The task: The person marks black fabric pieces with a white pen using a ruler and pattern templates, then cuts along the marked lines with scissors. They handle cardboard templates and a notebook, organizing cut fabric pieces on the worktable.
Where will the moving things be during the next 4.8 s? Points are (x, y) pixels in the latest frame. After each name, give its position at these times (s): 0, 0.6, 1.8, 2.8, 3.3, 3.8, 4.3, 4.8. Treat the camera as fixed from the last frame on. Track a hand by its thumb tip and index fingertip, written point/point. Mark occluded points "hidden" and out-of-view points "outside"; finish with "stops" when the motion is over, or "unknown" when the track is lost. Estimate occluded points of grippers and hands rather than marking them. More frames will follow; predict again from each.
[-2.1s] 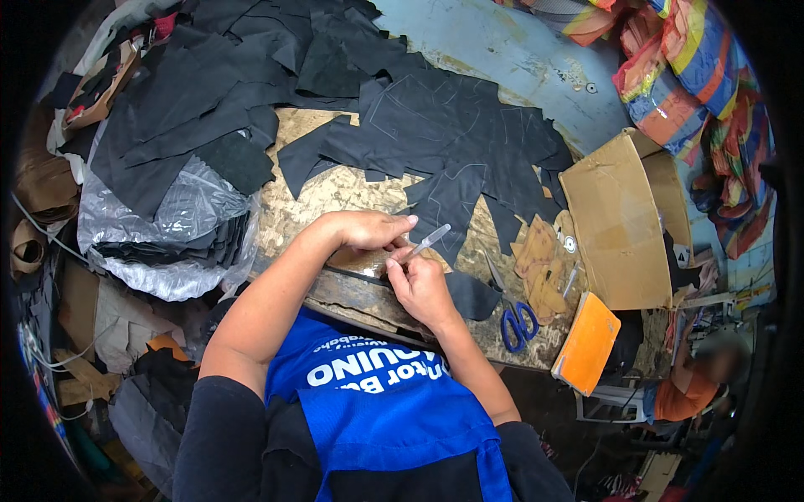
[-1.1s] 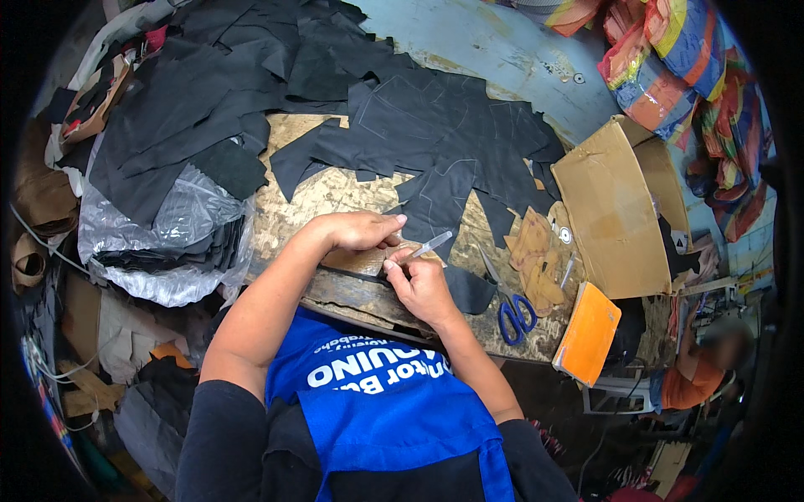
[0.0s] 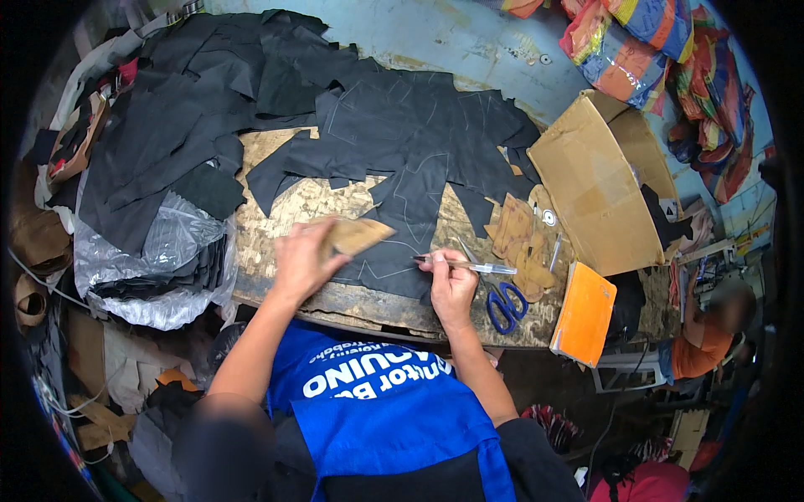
white marking pen: (470, 266) (448, 268) (567, 320) hidden hidden hidden hidden hidden
brown cardboard pattern template: (356, 235) (300, 229) (541, 268) (555, 285) stops
left hand: (345, 259)/(331, 222) (295, 248)/(271, 221) (361, 317)/(360, 313) (297, 301)/(292, 292) (278, 310)/(274, 297) (278, 312)/(274, 300) (277, 311)/(275, 301) (311, 296)/(308, 282)
right hand: (431, 254)/(429, 254) (413, 262)/(413, 262) (551, 289)/(562, 279) (433, 339)/(439, 330) (427, 349)/(432, 341) (429, 340)/(433, 334) (425, 322)/(430, 317) (442, 303)/(447, 300)

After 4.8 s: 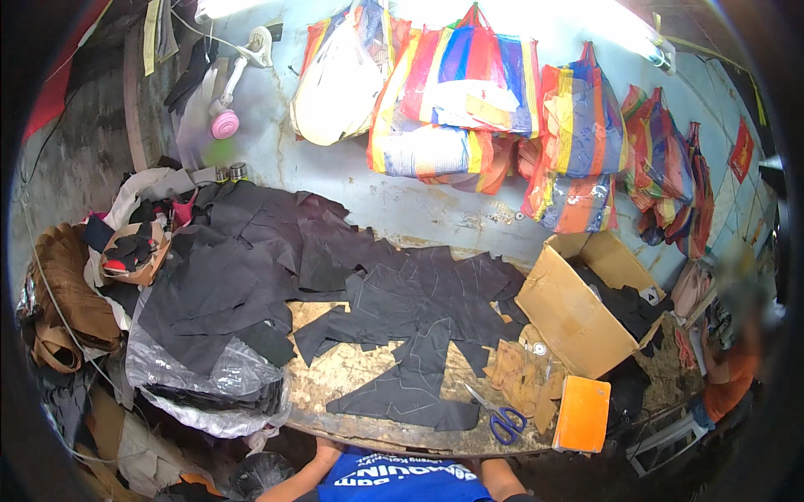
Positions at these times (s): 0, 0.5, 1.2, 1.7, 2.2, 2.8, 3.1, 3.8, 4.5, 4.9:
white marking pen: hidden hidden hidden (556, 436) (506, 346) (518, 345) (484, 368) (491, 373) (410, 375) (403, 375)
ruler-like strip template: hidden hidden hidden hidden hidden hidden (480, 339) (410, 393) hidden hidden
black fabric piece with narrow tab: (412, 383) (412, 383) (412, 383) (412, 383) (410, 382) (362, 357) (361, 352) stops
left hand: (344, 432)/(341, 422) (340, 440)/(336, 445) (344, 421)/(334, 409) (336, 432)/(327, 424) (374, 406)/(361, 383) (323, 374)/(320, 356) (325, 356)/(326, 339) (427, 439)/(423, 406) stops
right hand: (460, 435)/(465, 433) (470, 447)/(473, 446) (500, 447)/(502, 446) (533, 419)/(534, 425) (513, 346)/(516, 336) (531, 344)/(534, 343) (486, 357)/(494, 360) (470, 364)/(460, 369) (384, 388)/(387, 387) (382, 386)/(386, 387)

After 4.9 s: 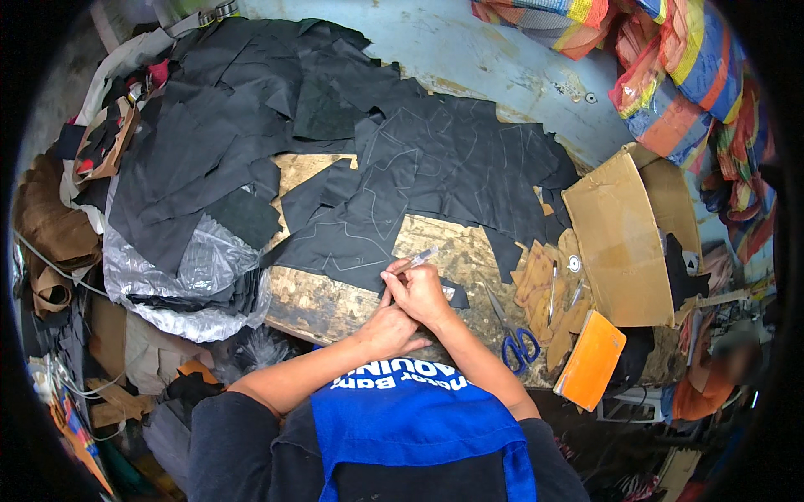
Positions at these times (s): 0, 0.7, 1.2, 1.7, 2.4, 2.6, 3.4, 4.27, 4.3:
white marking pen: (415, 262) (447, 271) (492, 292) (430, 292) (497, 302) (463, 282) (445, 312) (526, 267) (530, 254)
ruler-like strip template: hidden (407, 282) (418, 284) (407, 283) (431, 290) (400, 302) hidden (506, 226) (513, 222)
black fabric piece with narrow tab: (366, 226) (366, 226) (366, 226) (366, 226) (366, 226) (366, 226) (366, 226) (287, 192) (289, 191)
left hand: (426, 346)/(431, 307) (427, 344)/(430, 303) (427, 326)/(432, 298) (457, 251)/(441, 266) (443, 295)/(438, 272) (415, 356)/(416, 319) (391, 314)/(387, 296) (255, 179)/(244, 162) (265, 169)/(252, 153)
right hand: (386, 275)/(392, 274) (417, 275)/(421, 273) (461, 286)/(462, 290) (394, 290)/(399, 282) (462, 290)/(462, 291) (425, 282)/(427, 282) (407, 296)/(411, 289) (507, 247)/(518, 235) (515, 236)/(527, 226)

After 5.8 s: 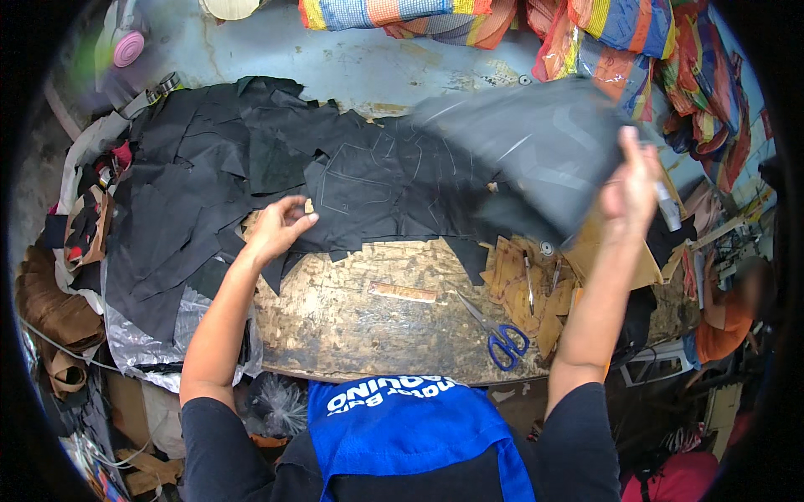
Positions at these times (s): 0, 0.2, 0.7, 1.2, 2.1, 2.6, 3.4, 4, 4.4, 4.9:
white marking pen: (665, 203) (594, 245) (428, 316) (502, 282) (511, 289) (508, 314) (433, 292) (426, 322) (394, 289) (453, 252)
ruler-like strip template: (403, 292) (403, 292) (397, 296) (469, 242) (487, 269) (481, 278) (442, 259) (397, 312) (373, 306) (376, 300)
black fabric piece with narrow tab: (546, 157) (641, 150) hidden hidden hidden hidden hidden hidden hidden hidden
large black fabric piece with traced outlines: (379, 197) (379, 197) (389, 192) (358, 215) (360, 266) (346, 270) (332, 262) stops
left hand: (317, 217)/(304, 199) (312, 225)/(294, 214) (332, 212)/(311, 204) (290, 231)/(281, 222) (274, 306)/(268, 268) (236, 277)/(239, 247) (246, 272)/(246, 253) (352, 333)/(348, 317) (410, 358)/(401, 328) (430, 358)/(410, 309)
right hand: (623, 128)/(628, 145) (679, 149)/(679, 168) (416, 309)/(420, 293) (473, 268)/(484, 250) (488, 292)/(498, 275) (479, 300)/(490, 281) (442, 288)/(448, 274) (424, 313)/(419, 308) (391, 288)/(390, 273) (419, 256)/(415, 258)

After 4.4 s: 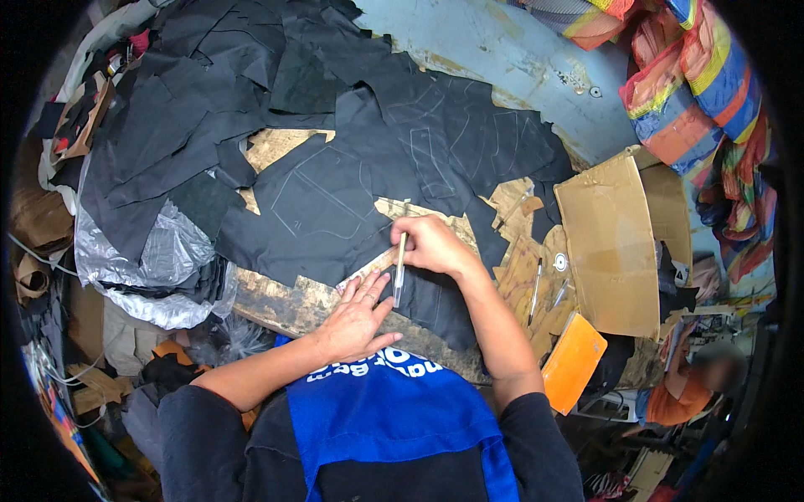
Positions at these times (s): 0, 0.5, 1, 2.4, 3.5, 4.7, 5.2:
white marking pen: (401, 257) (476, 237) (387, 258) (457, 245) (409, 274) stops
ruler-like strip template: (372, 269) (375, 261) (369, 263) (373, 261) (315, 215) (309, 243) (309, 243)
left hand: (397, 336)/(395, 299) (416, 340)/(410, 282) (415, 338)/(408, 293) (405, 248)/(398, 239) (303, 233)/(298, 217) (355, 291)/(358, 261) unknown
right hand: (397, 255)/(401, 239) (440, 230)/(433, 230) (356, 278)/(357, 276) (424, 239)/(426, 243) (372, 271)/(374, 270) stops

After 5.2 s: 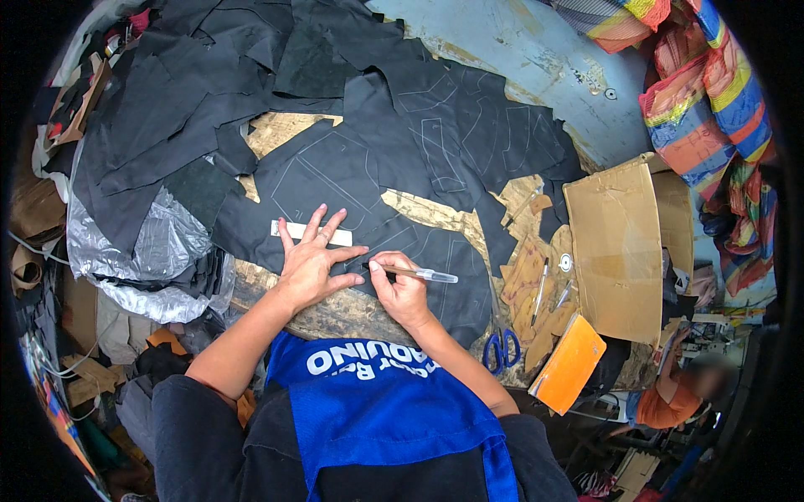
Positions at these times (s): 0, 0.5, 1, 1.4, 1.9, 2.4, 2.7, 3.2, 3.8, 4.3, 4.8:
white marking pen: (415, 272) (416, 271) (472, 284) (500, 276) (432, 276) (433, 271) (516, 263) (472, 255) (374, 229) (410, 230) (458, 243)
ruler-like strip template: (311, 234) (311, 233) (312, 235) (312, 235) (397, 240) (379, 257) (375, 252) (374, 249) (369, 247) (369, 246) (400, 252)
large black fabric piece with traced outlines: (359, 206) (359, 206) (358, 208) (369, 205) (430, 206) stops
right hand: (372, 264)/(376, 263) (374, 262)/(378, 263) (467, 250)/(484, 243) (499, 246)/(503, 246) (412, 256)/(421, 245) (413, 249)/(420, 235) (487, 236)/(483, 224) (437, 246)/(438, 238) (342, 241)/(345, 240) (382, 234)/(385, 234) (425, 238)/(427, 243)

